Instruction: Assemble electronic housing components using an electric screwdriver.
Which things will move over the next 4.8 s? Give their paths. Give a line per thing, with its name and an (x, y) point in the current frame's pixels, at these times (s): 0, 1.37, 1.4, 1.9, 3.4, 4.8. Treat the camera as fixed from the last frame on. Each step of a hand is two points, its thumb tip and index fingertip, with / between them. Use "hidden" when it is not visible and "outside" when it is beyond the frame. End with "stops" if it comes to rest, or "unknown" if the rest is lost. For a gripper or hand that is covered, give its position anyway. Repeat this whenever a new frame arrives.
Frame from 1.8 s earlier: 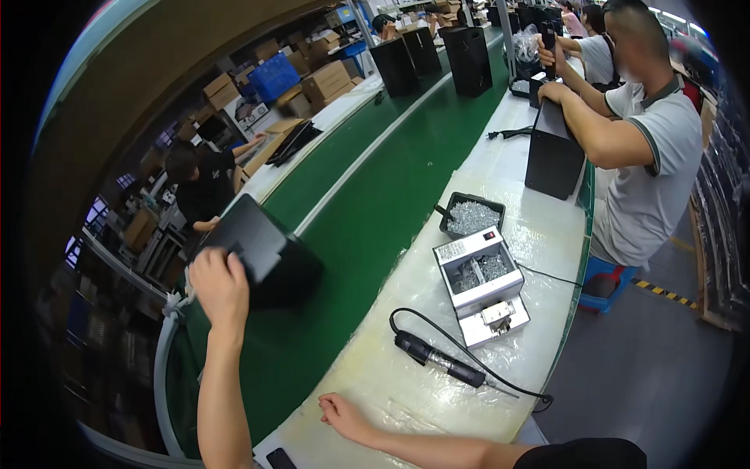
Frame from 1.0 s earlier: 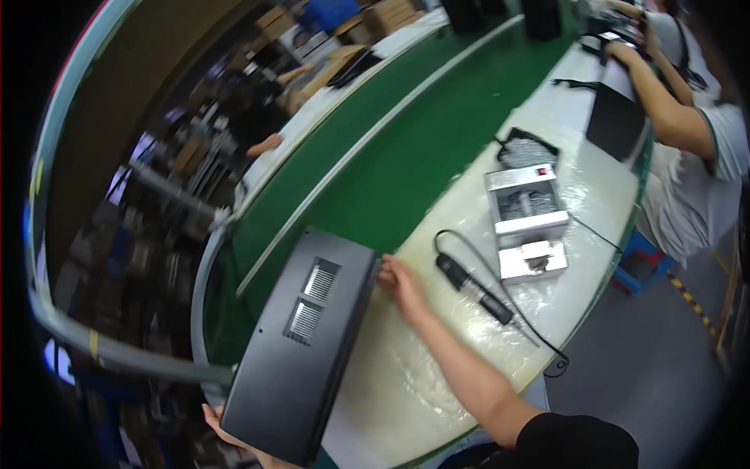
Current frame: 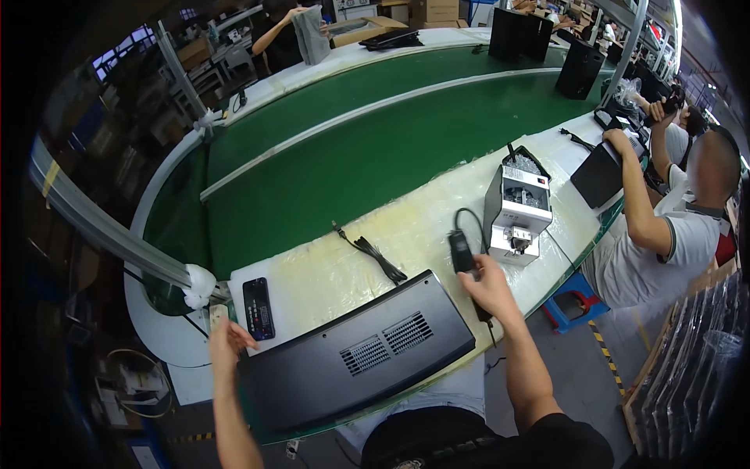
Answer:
black appliance housing: (357, 358) (373, 369) (373, 369) (377, 371) (373, 360) (374, 361)
black electric screwdriver: (471, 276) (514, 191) (509, 191) (478, 195) (372, 275) (295, 278)
left hand: (222, 316)/(243, 338) (442, 295)/(417, 284) (443, 295)/(418, 284) (444, 296)/(420, 284) (345, 339)/(327, 328) (334, 337)/(317, 334)
right hand: (464, 274)/(476, 260) (517, 170)/(549, 95) (510, 170)/(543, 93) (446, 212)/(497, 120) (367, 298)/(421, 99) (257, 298)/(295, 133)

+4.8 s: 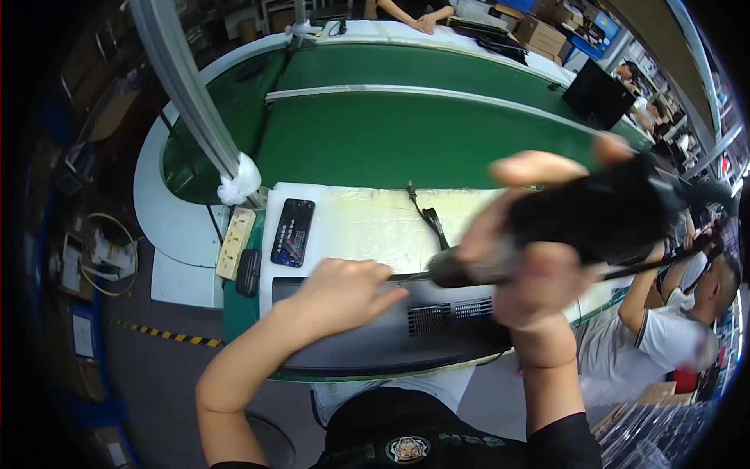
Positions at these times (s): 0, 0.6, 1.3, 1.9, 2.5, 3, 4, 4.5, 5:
black appliance housing: (393, 331) (395, 304) (532, 287) (531, 285) (532, 281) (451, 260) (447, 282) (448, 288) (442, 292)
black electric screwdriver: (551, 229) (615, 266) (739, 202) (729, 148) (725, 181) (617, 264) (615, 161) (537, 147) (508, 140)
left hand: (401, 295)/(374, 285) (243, 199)/(272, 243) (604, 248)/(564, 212) (599, 251)/(562, 217) (592, 245)/(557, 212) (384, 220)/(408, 238) (448, 266)/(416, 240) (455, 269)/(419, 240) (454, 266)/(421, 236)
right hand: (560, 234)/(593, 121) (616, 254)/(629, 257) unknown

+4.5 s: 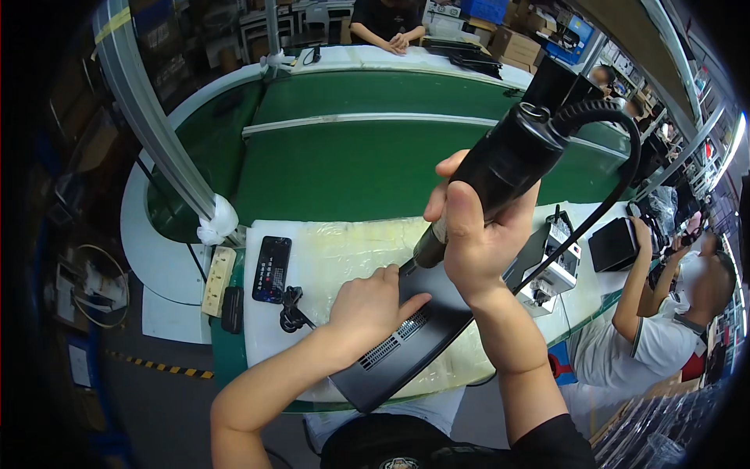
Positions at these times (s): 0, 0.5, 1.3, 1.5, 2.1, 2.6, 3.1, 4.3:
black appliance housing: (420, 319) (414, 322) (422, 295) (426, 297) (430, 321) (409, 333) (426, 304) (422, 303)
black electric screwdriver: (483, 182) (454, 176) (595, 279) (589, 287) (431, 250) (378, 256) (539, 251) (458, 300)
left hand: (424, 300)/(389, 273) (424, 297)/(390, 270) (321, 333)/(316, 305) (337, 334)/(327, 306) (354, 331)/(346, 306) stops
right hand: (456, 184)/(486, 151) (421, 181)/(452, 148) (598, 264)/(615, 265) (600, 267)/(613, 257) (419, 266)/(480, 127) (329, 301)/(380, 188) (580, 259)/(602, 156) (486, 344)/(535, 159)

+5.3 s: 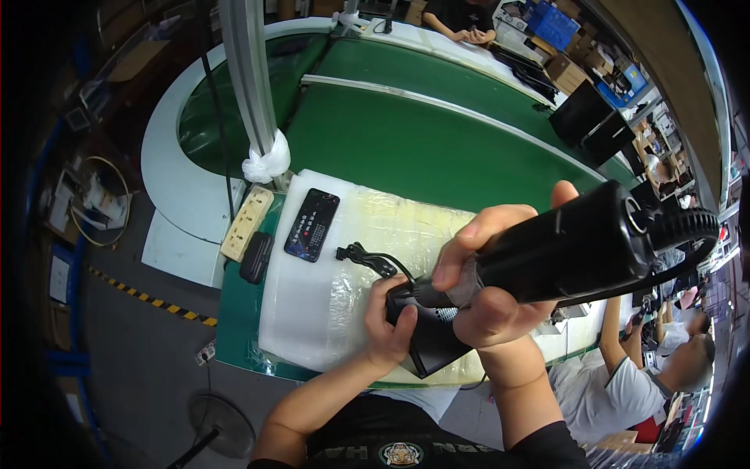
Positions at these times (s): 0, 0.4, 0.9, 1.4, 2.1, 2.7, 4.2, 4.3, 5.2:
black appliance housing: (436, 328) (455, 320) (475, 262) (551, 211) (551, 140) stops
black electric screwdriver: (533, 258) (588, 250) (558, 326) (495, 336) (492, 335) (508, 307) (514, 301) stops
left hand: (412, 307)/(401, 281) (403, 305)/(398, 278) (360, 250)/(382, 257) (501, 211)/(502, 200) (512, 127)/(516, 132) (411, 254)/(419, 256) (418, 240)/(424, 246) stops
right hand: (454, 301)/(494, 228) (593, 282)/(618, 162) (576, 323)/(568, 291) (504, 322)/(489, 307) (494, 320)/(485, 314) (501, 293)/(511, 286) (426, 232)/(412, 230) stops

